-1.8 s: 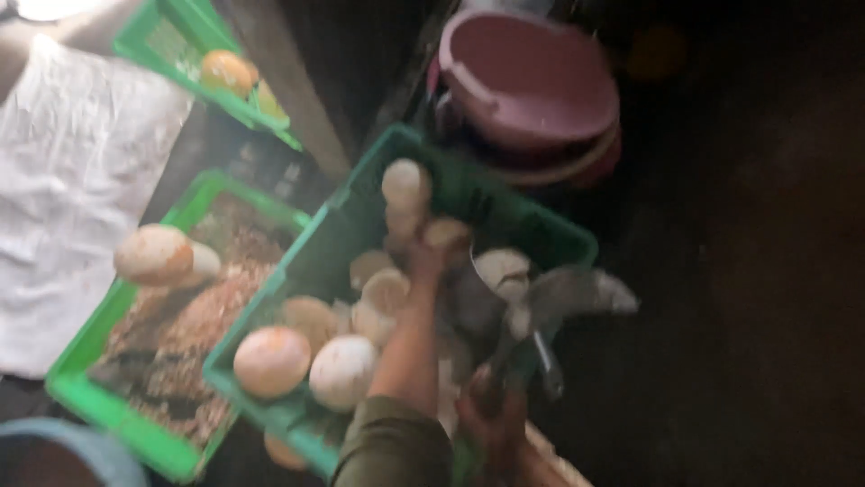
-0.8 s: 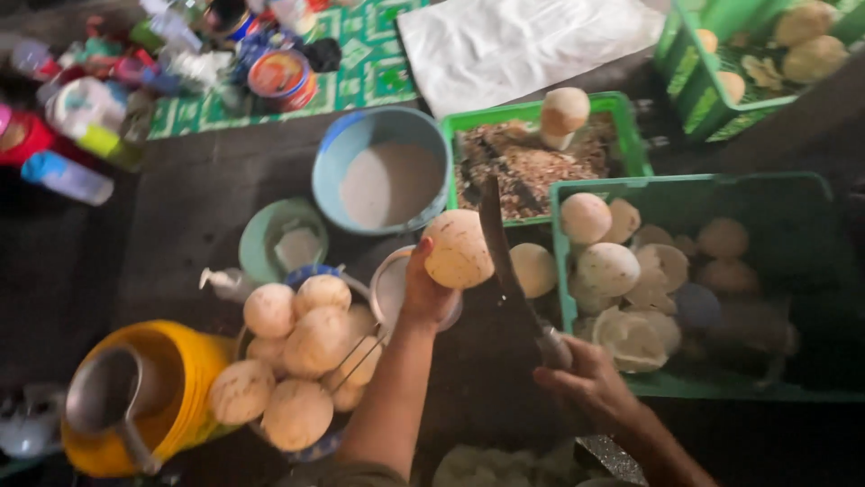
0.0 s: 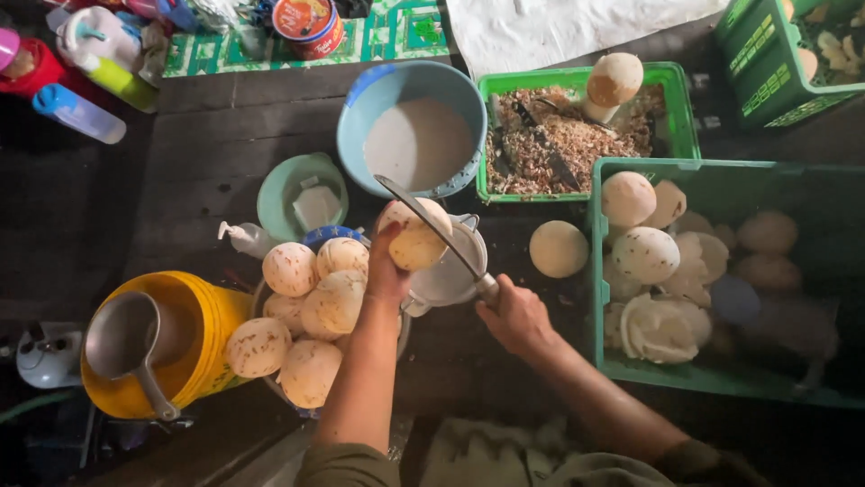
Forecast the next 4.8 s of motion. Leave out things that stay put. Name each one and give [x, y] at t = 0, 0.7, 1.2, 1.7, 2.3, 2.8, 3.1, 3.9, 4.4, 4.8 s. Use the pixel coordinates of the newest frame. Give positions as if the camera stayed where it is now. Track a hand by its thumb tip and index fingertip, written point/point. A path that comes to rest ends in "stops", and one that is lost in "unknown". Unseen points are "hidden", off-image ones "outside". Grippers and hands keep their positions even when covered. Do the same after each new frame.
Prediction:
machete: [435, 230] [496, 279] [523, 291] outside outside outside [830, 397] outside [658, 203] [538, 214]
large peeled coconut: [415, 233] [408, 240] [425, 244] [615, 261] hidden hidden hidden hidden [662, 303] [662, 303]
small peeled coconut: [768, 233] [768, 233] [768, 233] [768, 233] [768, 233] [762, 241] [739, 236] [813, 227] [594, 190] [515, 204]
left hand: [394, 220]/[393, 202] [422, 246]/[396, 204] [451, 252]/[415, 205] [648, 281]/[646, 227] [822, 270]/[773, 242] [800, 245]/[774, 239] [784, 233]/[763, 239] [857, 191]/outside [593, 156]/[617, 158] [494, 179]/[519, 174]
right hand: [479, 306]/[498, 296] [568, 346]/[580, 332] [580, 363]/[593, 349] [731, 355]/[752, 355] [731, 361]/[743, 366] [753, 364]/[765, 370] [697, 367]/[718, 373] [740, 351]/[756, 353] [643, 322]/[646, 310] [561, 318]/[558, 295]

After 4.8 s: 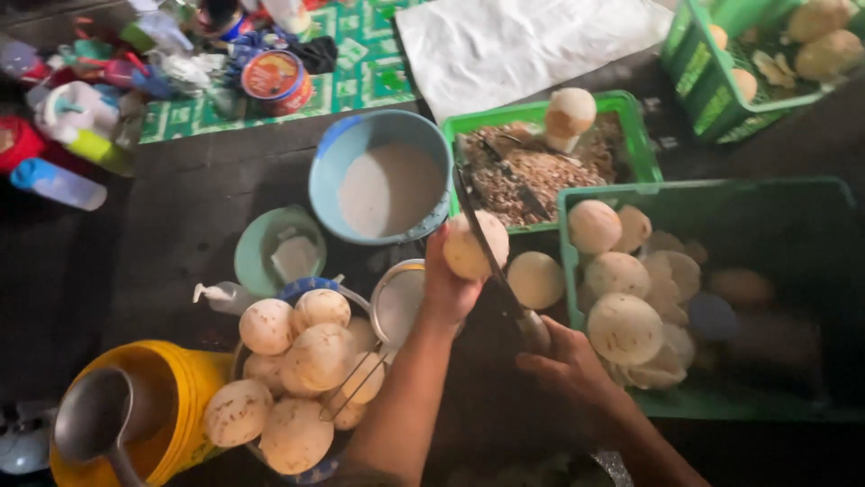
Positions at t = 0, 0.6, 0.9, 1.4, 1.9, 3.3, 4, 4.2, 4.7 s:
machete: [489, 257] [390, 281] [439, 306] [472, 327] [482, 323] [851, 353] [814, 327] [811, 315] [803, 308]
small peeled coconut: [474, 245] [384, 276] [375, 279] [375, 276] [386, 278] [661, 281] [739, 249] stops
speckled peeled coconut: [616, 277] [616, 277] [616, 277] [616, 277] [616, 277] [616, 277] [621, 283] [639, 270] [685, 258]
left hand: [445, 227]/[470, 219] [359, 260]/[371, 260] [369, 269]/[353, 253] [399, 280]/[365, 245] [416, 288]/[382, 251] [741, 302]/[716, 259] [659, 294]/[638, 252] [668, 273]/[657, 235] [594, 248]/[608, 241]
right hand: [520, 359]/[518, 334] [457, 346]/[467, 330] [519, 379]/[524, 361] [566, 394]/[566, 382] [571, 391]/[573, 372] [693, 364]/[720, 366] [681, 361]/[703, 363] [678, 362]/[700, 361] [680, 355]/[699, 355]

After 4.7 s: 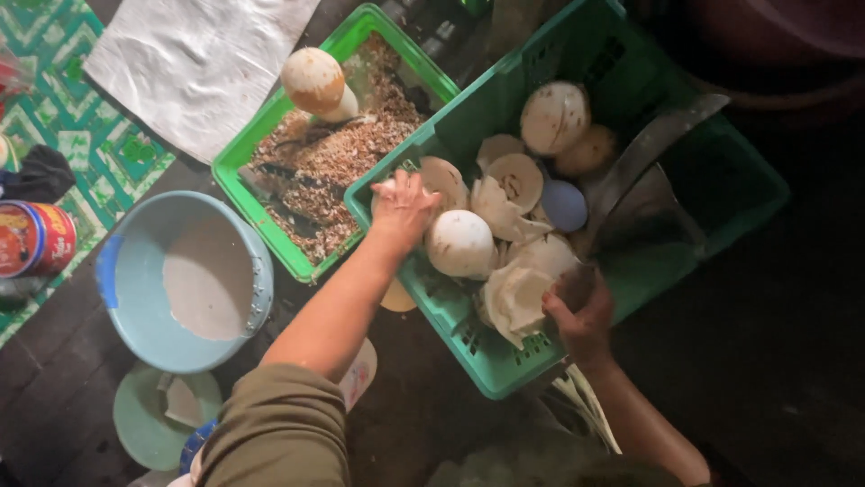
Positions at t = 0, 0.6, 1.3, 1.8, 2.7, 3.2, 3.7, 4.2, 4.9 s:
machete: [626, 173] [588, 184] [217, 437] [238, 474] [455, 275] [657, 238] [660, 220] [659, 222] [584, 252]
large peeled coconut: [461, 243] [461, 243] [461, 243] [461, 243] [461, 243] [461, 243] [468, 221] [582, 181] [582, 181]
orange-tinged peeled coconut: [397, 200] [396, 234] [226, 440] outside outside [391, 314] [544, 139] stops
small oval peeled coconut: hidden hidden hidden hidden hidden [469, 280] [469, 280] [457, 271] [423, 307]
left hand: [425, 218]/[434, 202] [344, 227]/[397, 201] [196, 461]/[217, 411] outside/[205, 471] outside [391, 310]/[359, 283] [486, 220]/[462, 186] [475, 247]/[447, 237] [407, 276]/[428, 250]
right hand: [547, 292]/[563, 281] [537, 306]/[549, 295] outside outside/[352, 484] [481, 379]/[502, 379] [577, 309]/[589, 302] [574, 312]/[585, 298] [571, 316]/[581, 303] [529, 397]/[542, 378]

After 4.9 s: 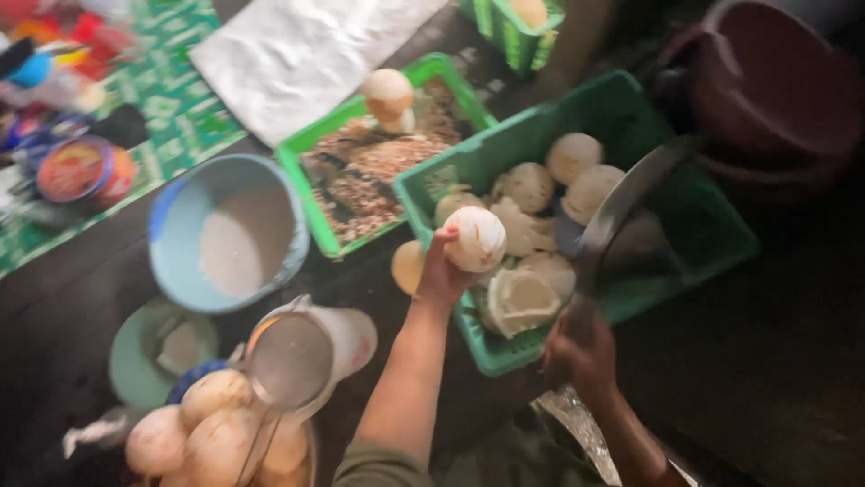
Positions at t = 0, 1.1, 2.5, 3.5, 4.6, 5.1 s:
machete: [608, 223] [261, 383] [342, 356] [582, 228] [661, 244] [667, 233]
small oval peeled coconut: [474, 238] [245, 397] [220, 382] [355, 327] [560, 212] [560, 212]
left hand: [454, 232]/[471, 221] [221, 379]/[252, 360] [242, 358]/[180, 347] [354, 300]/[311, 293] [487, 241]/[488, 224] [423, 113]/[382, 58]
right hand: [543, 342]/[556, 330] [355, 411]/[361, 395] [440, 367]/[445, 359] [545, 308]/[560, 298] [588, 307]/[601, 295] unknown

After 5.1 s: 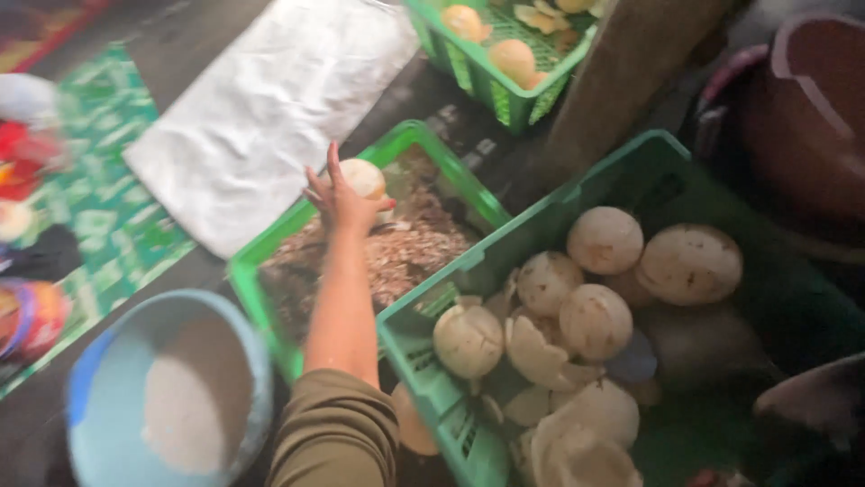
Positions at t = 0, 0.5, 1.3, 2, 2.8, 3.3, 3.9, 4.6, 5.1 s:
machete: [746, 351] [748, 329] hidden hidden hidden [642, 301] [552, 386] outside outside
half-peeled brown and white coconut: [358, 185] [297, 180] [537, 279] stops
brown unpeeled coconut: [512, 61] [512, 61] [512, 61] [491, 67] [471, 73] [418, 473] outside outside outside
bright green slotted crate: [511, 54] [511, 54] [511, 54] [530, 1] [482, 145] stops
left hand: [395, 201]/[335, 147] [349, 189]/[246, 159] [417, 306]/[425, 291] [465, 286]/[445, 290] [427, 305]/[434, 281] [348, 478]/[397, 418] outside outside outside

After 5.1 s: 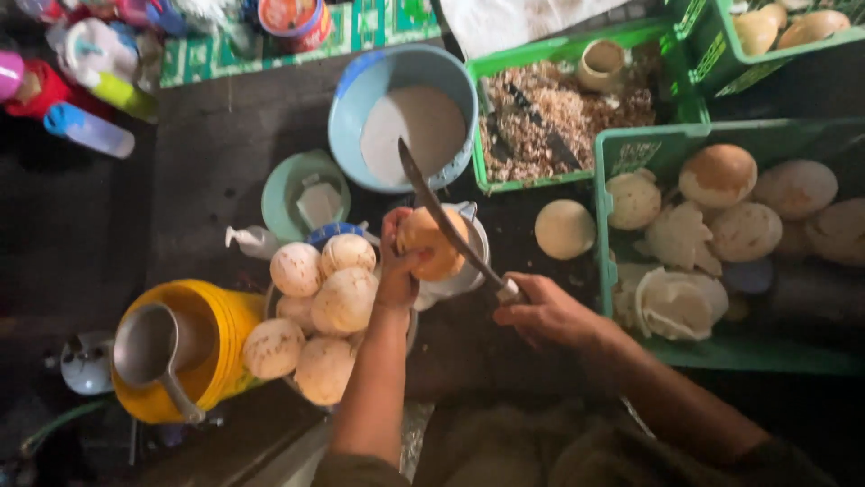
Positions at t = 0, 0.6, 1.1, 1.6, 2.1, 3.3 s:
machete: [449, 227] [455, 230] [500, 275] [503, 254] [528, 243] outside
brown unpeeled coconut: [431, 242] [404, 217] [422, 207] [419, 205] [438, 206] [762, 281]
left hand: [429, 247]/[403, 209] [408, 229]/[372, 195] [435, 246]/[401, 184] [438, 228]/[395, 183] [457, 227]/[417, 185] [754, 298]/[729, 225]
right hand: [490, 315]/[502, 314] [499, 314]/[504, 311] [574, 347]/[578, 343] [555, 329]/[571, 322] [567, 315]/[586, 311] outside

